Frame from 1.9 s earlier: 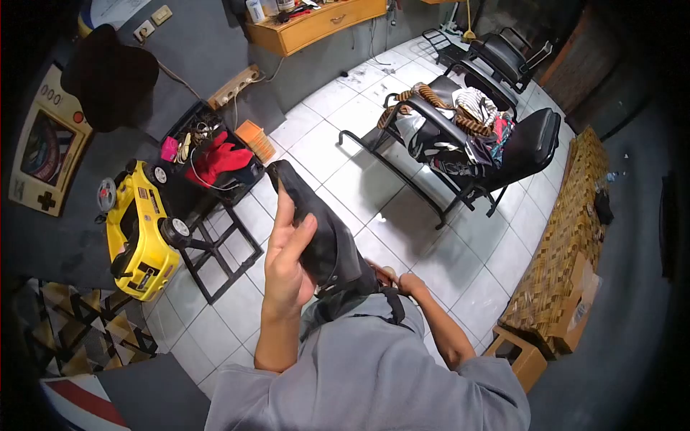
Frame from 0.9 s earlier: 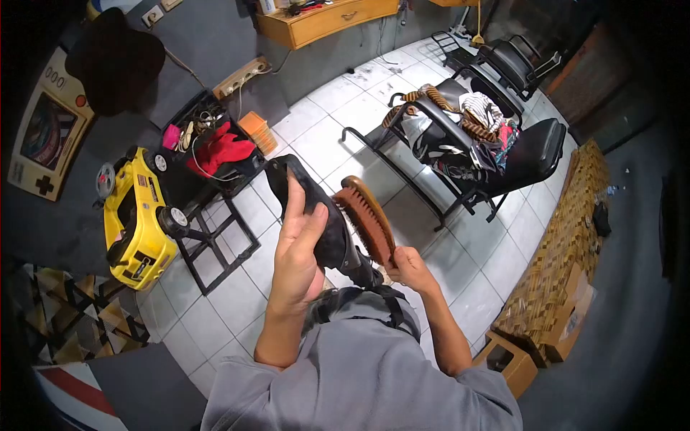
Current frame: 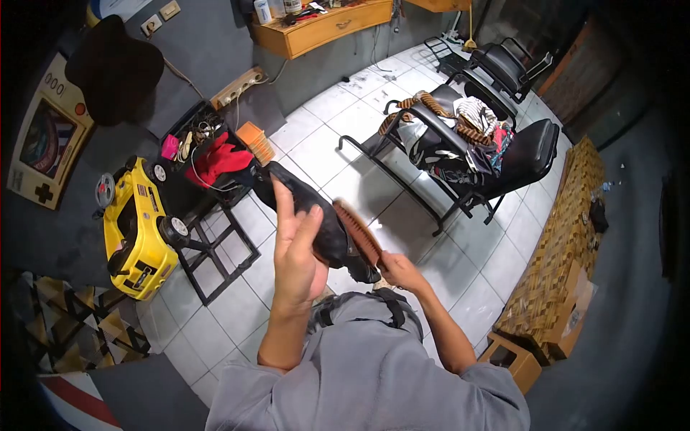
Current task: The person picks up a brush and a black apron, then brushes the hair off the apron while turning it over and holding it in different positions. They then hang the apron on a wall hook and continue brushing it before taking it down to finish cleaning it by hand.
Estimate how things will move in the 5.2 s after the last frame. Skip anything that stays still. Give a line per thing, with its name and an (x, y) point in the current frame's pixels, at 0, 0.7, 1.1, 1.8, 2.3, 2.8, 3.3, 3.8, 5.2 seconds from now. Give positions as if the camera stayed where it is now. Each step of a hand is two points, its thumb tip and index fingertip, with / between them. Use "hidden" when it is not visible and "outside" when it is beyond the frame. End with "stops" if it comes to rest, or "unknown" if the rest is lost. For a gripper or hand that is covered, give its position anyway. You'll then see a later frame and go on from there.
black apron: (327, 226) (320, 225) (322, 229) (324, 223) (329, 219) (340, 221) (344, 212) (355, 199) (364, 189)
wooden brush: (359, 233) (343, 226) (379, 278) (381, 271) (360, 234) (374, 215) (380, 265) (366, 227) (357, 222)
left hand: (320, 209)/(284, 171) (319, 233)/(279, 181) (313, 240)/(268, 179) (307, 215)/(261, 176) (314, 206)/(269, 172) (315, 206)/(265, 180) (311, 199)/(255, 176) (339, 205)/(286, 181) (353, 202)/(275, 184)
right hand: (382, 255)/(379, 272) (375, 251)/(373, 271) (388, 282)/(399, 291) (389, 274)/(399, 283) (379, 255)/(380, 262) (393, 253)/(382, 269) (389, 273)/(392, 280) (383, 262)/(383, 266) (373, 261)/(373, 265)

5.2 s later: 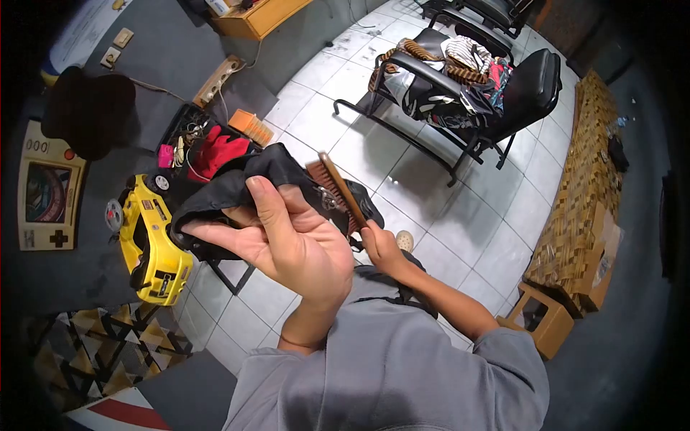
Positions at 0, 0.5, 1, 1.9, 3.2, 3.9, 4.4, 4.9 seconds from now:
black apron: (276, 172) (299, 173) (302, 193) (332, 211) (341, 222) (334, 218) (329, 206) (335, 207)
wooden brush: (339, 192) (350, 169) (397, 230) (384, 180) (393, 237) (393, 236) (361, 177) (371, 183)
left hand: (254, 195)/(187, 195) (276, 180)/(217, 169) (279, 190)/(222, 174) (309, 189)/(308, 160) (324, 197)/(330, 173) (311, 199)/(310, 166) (311, 193)/(309, 155) (315, 193)/(319, 162)
right hand: (362, 231)/(366, 235) (383, 208)/(378, 227) (409, 239)/(415, 249) (406, 211)/(402, 231) (399, 242)/(409, 249) (402, 239)/(409, 246) (384, 211)/(376, 217) (393, 211)/(392, 223)

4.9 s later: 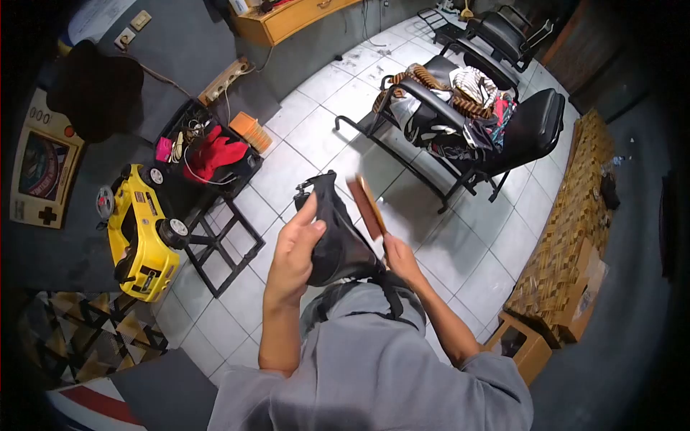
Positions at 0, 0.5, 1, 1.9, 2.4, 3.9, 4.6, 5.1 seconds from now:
black apron: (339, 237) (346, 235) (347, 264) (353, 251) (364, 256) (329, 251) (280, 268) (259, 255)
wooden brush: (368, 208) (374, 249) (342, 218) (340, 230) (364, 220) (371, 202) (325, 227) (366, 262)
left hand: (321, 222)/(326, 190) (325, 232)/(326, 194) (334, 241)/(330, 203) (312, 235)/(321, 247) (321, 290)/(334, 296) (303, 243)/(310, 220) (228, 248)/(224, 228) (206, 239)/(201, 223)
right hand: (387, 238)/(384, 249) (388, 259)/(392, 263) (378, 253)/(374, 259) (369, 250)/(376, 255) (394, 237)/(398, 255) (387, 228)/(384, 247) (358, 243)/(359, 265) (376, 266)/(384, 269)

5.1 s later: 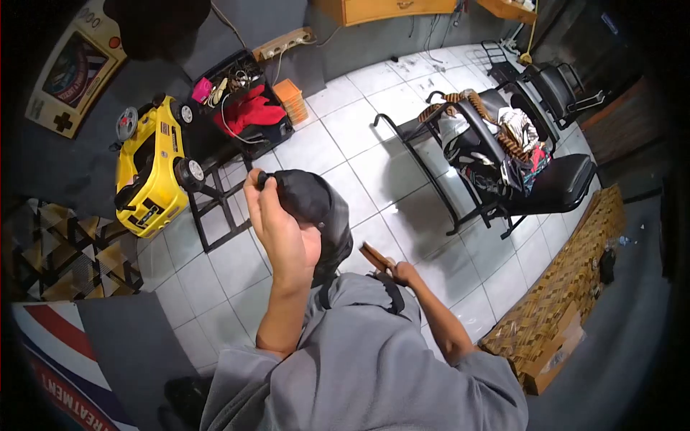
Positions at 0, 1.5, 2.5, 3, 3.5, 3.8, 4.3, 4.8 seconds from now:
black apron: (320, 215) (332, 216) (330, 269) (360, 263) (370, 252) (372, 192) (352, 237) (345, 215)
wooden brush: (377, 259) (391, 195) (331, 230) (390, 214) (399, 218) (439, 164) (371, 242) (373, 192)
left hand: (268, 181)/(265, 163) (306, 217)/(304, 220) (315, 274)/(312, 256) (338, 277)/(337, 267) (340, 232)/(338, 225) (317, 186)/(337, 157) (325, 263)/(338, 257) (304, 206)/(316, 174)
right hand: (387, 265)/(392, 270) (336, 257)/(362, 229) (353, 277)/(361, 271) (380, 268)/(395, 264) (406, 258)/(419, 251) (428, 215)/(438, 211) (394, 269)/(395, 266) (406, 229)/(404, 200)

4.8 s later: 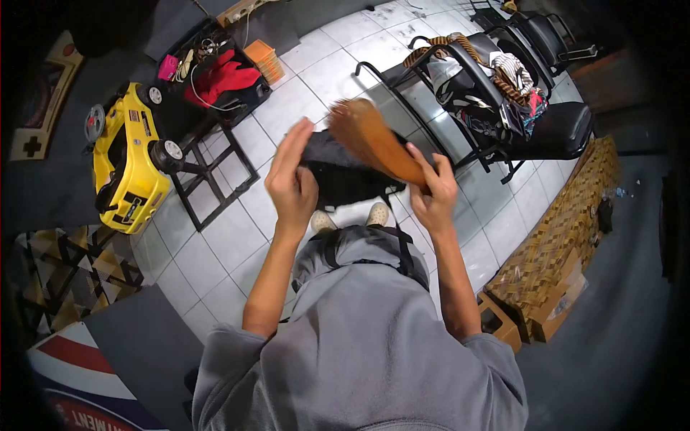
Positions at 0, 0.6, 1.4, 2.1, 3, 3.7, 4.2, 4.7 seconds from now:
black apron: (347, 170) (353, 221) (334, 178) (350, 156) (366, 167) (371, 202) (426, 159) (382, 159)
wooden brush: (375, 140) (365, 200) (358, 215) (481, 192) (524, 154) (392, 126) (482, 163) (433, 152)
left hand: (297, 165)/(308, 126) (320, 231)/(329, 224) (314, 242)/(324, 233) (299, 184)/(296, 153) (303, 184)/(317, 172) (334, 187)/(342, 176) (399, 156)/(421, 141) (348, 150)/(363, 135)
right hand: (416, 179)/(414, 147) (392, 227)/(390, 220) (386, 238)/(386, 231) (419, 170)/(425, 146) (428, 161)/(432, 147) (403, 183)/(402, 168) (440, 167)/(442, 161) (404, 178)/(404, 164)

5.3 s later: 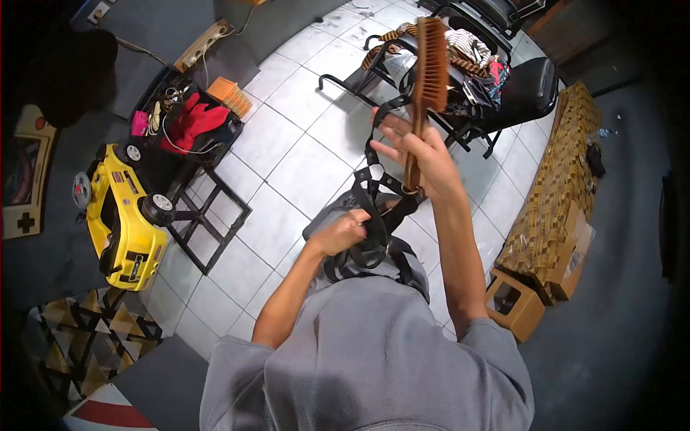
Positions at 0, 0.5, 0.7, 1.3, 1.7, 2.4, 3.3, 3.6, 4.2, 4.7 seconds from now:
black apron: (369, 215) (374, 217) (367, 219) (348, 223) (374, 220) (375, 221) (375, 154) (371, 173) (367, 183) (384, 184)
wooden brush: (427, 86) (400, 144) (377, 158) (360, 163) (359, 177) (413, 134) (386, 186) (390, 142) (392, 193) (380, 133)
left hand: (373, 227)/(389, 222) (357, 202)/(363, 201) (356, 206)/(356, 206) (336, 191)/(320, 181) (354, 229)/(365, 215) (372, 238)/(364, 229) (348, 133)/(337, 106) (351, 133)/(345, 119) (332, 159)/(319, 122) (373, 150)/(362, 121)
right hand: (401, 133)/(391, 115) (397, 216)/(403, 197) (391, 227)/(397, 204) (386, 226)/(392, 216) (403, 222)/(408, 210) (423, 164)/(435, 175) (395, 197)/(404, 200) (404, 181)/(403, 179) (401, 204)/(411, 206) (404, 176)/(399, 172)

